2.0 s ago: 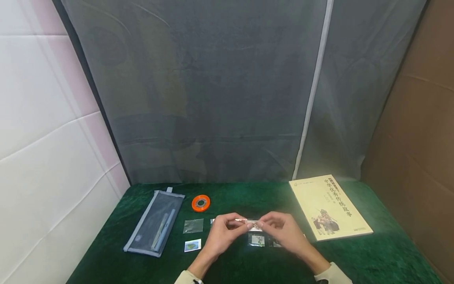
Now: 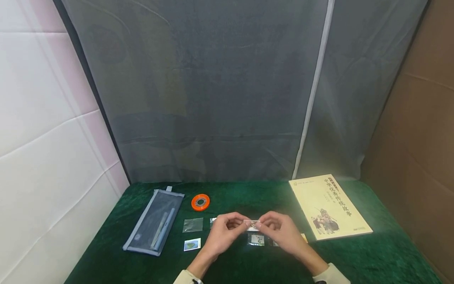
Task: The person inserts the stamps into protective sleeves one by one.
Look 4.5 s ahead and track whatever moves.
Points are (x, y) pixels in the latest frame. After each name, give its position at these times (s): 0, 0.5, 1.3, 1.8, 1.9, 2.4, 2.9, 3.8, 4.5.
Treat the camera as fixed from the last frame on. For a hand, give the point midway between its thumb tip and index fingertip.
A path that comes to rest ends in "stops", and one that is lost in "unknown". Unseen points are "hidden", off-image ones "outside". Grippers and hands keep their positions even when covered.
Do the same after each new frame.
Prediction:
white stamp with a reddish figure: (252, 226) (244, 230) (235, 239) (239, 240) stops
clear plastic stamp sleeve: (251, 226) (244, 230) (234, 240) (239, 240) stops
white stamp with a brown picture: hidden (216, 243) (216, 243) (216, 243) (216, 243) (216, 243) (215, 244) (227, 236) (263, 226)
clear plastic stamp sleeve: (213, 222) hidden hidden hidden hidden (218, 223) (216, 221) (221, 221) (249, 224)
left hand: (241, 221) (229, 222) (221, 233) (216, 224) (213, 221) (209, 217) (208, 221) (214, 218) (239, 224)
right hand: (248, 223) (237, 224) (228, 235) (225, 229) (221, 230) (205, 239) (206, 242) (215, 235) (250, 225)

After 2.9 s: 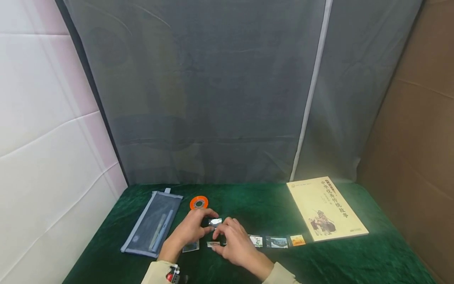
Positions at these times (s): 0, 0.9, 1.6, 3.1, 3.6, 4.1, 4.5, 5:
white stamp with a brown picture: (214, 245) (226, 237) (261, 226) stops
clear plastic stamp sleeve: (215, 222) (220, 222) (247, 225) (248, 226) stops
left hand: (206, 222) (212, 219) (238, 226) stops
right hand: (204, 243) (214, 236) (249, 226) (249, 227) (247, 231) (248, 229) stops

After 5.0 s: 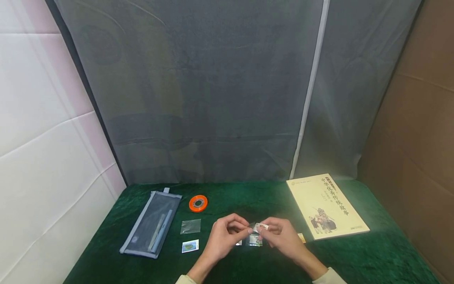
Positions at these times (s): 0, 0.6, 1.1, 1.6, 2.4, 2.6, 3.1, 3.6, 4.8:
white stamp with a brown picture: (262, 228) (261, 228) (259, 231) (258, 230) (255, 227) stops

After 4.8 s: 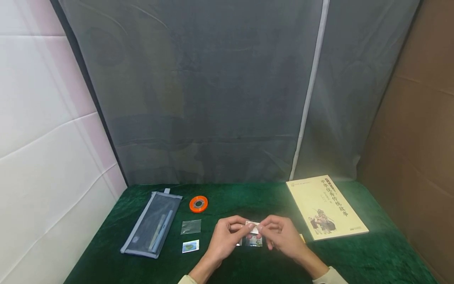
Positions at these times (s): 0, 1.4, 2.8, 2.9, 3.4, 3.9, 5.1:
white stamp with a brown picture: (253, 228) (216, 235) hidden hidden hidden hidden hidden
clear plastic stamp sleeve: (252, 228) (215, 235) hidden hidden hidden hidden hidden
left hand: (243, 224) (202, 228) (185, 223) stops
right hand: (249, 228) (209, 229) (187, 241) (185, 242) (184, 245) (184, 244) (188, 242)

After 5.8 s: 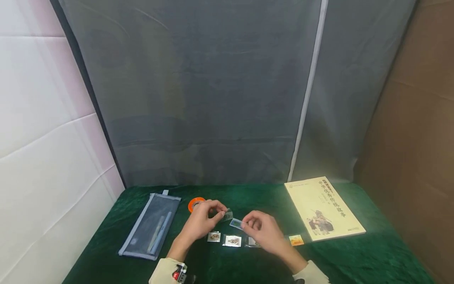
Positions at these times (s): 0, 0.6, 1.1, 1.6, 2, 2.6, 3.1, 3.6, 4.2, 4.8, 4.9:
blue and green stamp: (238, 224) (260, 217) (263, 220) (264, 217) (263, 221) (261, 223) stops
clear plastic stamp sleeve: (226, 215) (248, 220) (248, 218) (250, 219) stops
left hand: (217, 212) (239, 218) (240, 215) (240, 215) (240, 216) (242, 217) (241, 216) (242, 216) (240, 215) (243, 218) (244, 218)
right hand: (231, 223) (254, 216) (254, 218) (255, 217) (255, 221) stops

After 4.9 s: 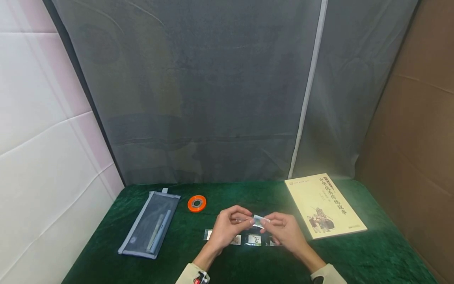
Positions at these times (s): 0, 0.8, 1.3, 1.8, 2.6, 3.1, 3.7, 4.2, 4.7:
blue and green stamp: (260, 222) (257, 222) (256, 222) (255, 222) (254, 224) (255, 227) (241, 222) (207, 231) (195, 232)
clear plastic stamp sleeve: (250, 220) (252, 222) (252, 221) (253, 222) (253, 224) (254, 227) (241, 222) (206, 231) (194, 232)
left hand: (243, 217) (242, 216) (243, 215) (244, 216) (245, 217) (247, 219) (228, 216) (195, 224) (182, 227)
right hand: (252, 221) (253, 219) (253, 220) (252, 222) (251, 224) (251, 220) (235, 215) (201, 221) (188, 226)

